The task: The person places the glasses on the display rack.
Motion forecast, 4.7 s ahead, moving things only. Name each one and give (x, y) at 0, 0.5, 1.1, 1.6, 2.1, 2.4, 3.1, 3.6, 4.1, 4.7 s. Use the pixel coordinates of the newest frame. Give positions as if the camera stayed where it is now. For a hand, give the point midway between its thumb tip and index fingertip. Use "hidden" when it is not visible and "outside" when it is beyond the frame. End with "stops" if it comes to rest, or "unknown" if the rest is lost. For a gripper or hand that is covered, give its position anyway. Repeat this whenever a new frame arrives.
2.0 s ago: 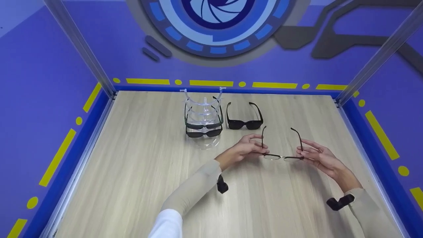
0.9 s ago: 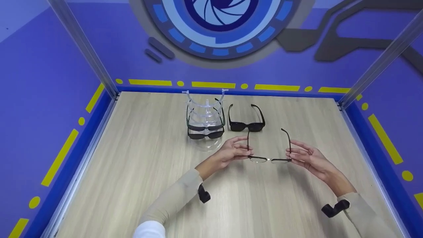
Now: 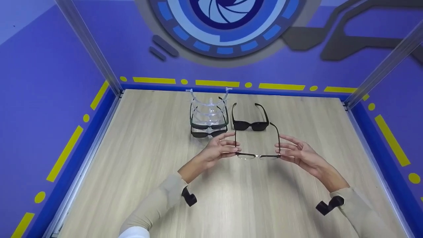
thin-framed clear eyeglasses: (258, 156) (248, 154) (239, 151) (235, 150) (229, 145) (227, 142) (218, 132) (215, 123) (211, 118) (210, 117)
left hand: (238, 143) (229, 142) (219, 139) (213, 140) (208, 136) (205, 133) (197, 123) (195, 116) (193, 111) (194, 111)
right hand: (282, 146) (272, 144) (264, 140) (258, 139) (254, 133) (251, 131) (244, 123) (239, 117) (235, 112) (233, 113)

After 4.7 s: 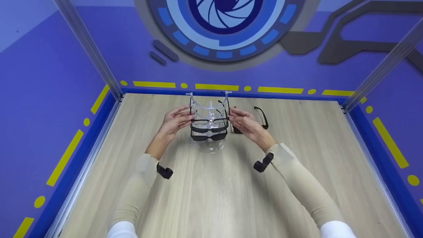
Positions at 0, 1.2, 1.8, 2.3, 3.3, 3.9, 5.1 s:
thick-framed black sunglasses: (249, 127) (249, 127) (249, 127) (249, 127) (249, 127) (249, 127) (256, 153)
left hand: (194, 114) (186, 123) (192, 145) (211, 153) (240, 141) (239, 137) (240, 157)
right hand: (233, 116) (246, 122) (271, 135) (283, 144) (276, 140) (270, 136) (280, 158)

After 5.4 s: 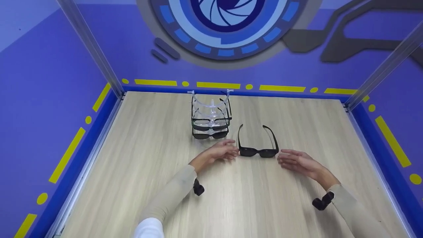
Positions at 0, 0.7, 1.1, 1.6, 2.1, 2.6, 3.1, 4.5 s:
thick-framed black sunglasses: (258, 152) (260, 155) (261, 158) (266, 157) (268, 153) (265, 149) (264, 145) (237, 122)
left hand: (239, 148) (241, 144) (243, 147) (246, 144) (246, 139) (243, 134) (241, 130) (212, 108)
right hand: (285, 155) (280, 149) (282, 152) (289, 148) (291, 144) (291, 141) (291, 136) (264, 112)

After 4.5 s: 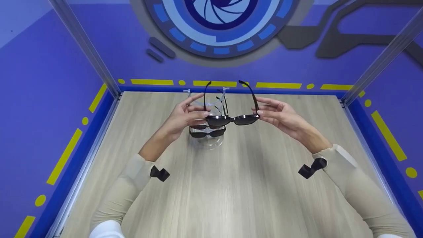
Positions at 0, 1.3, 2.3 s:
thick-framed black sunglasses: (233, 120) (214, 110) (210, 107)
left hand: (208, 106) (191, 102) (188, 102)
right hand: (259, 109) (241, 103) (235, 101)

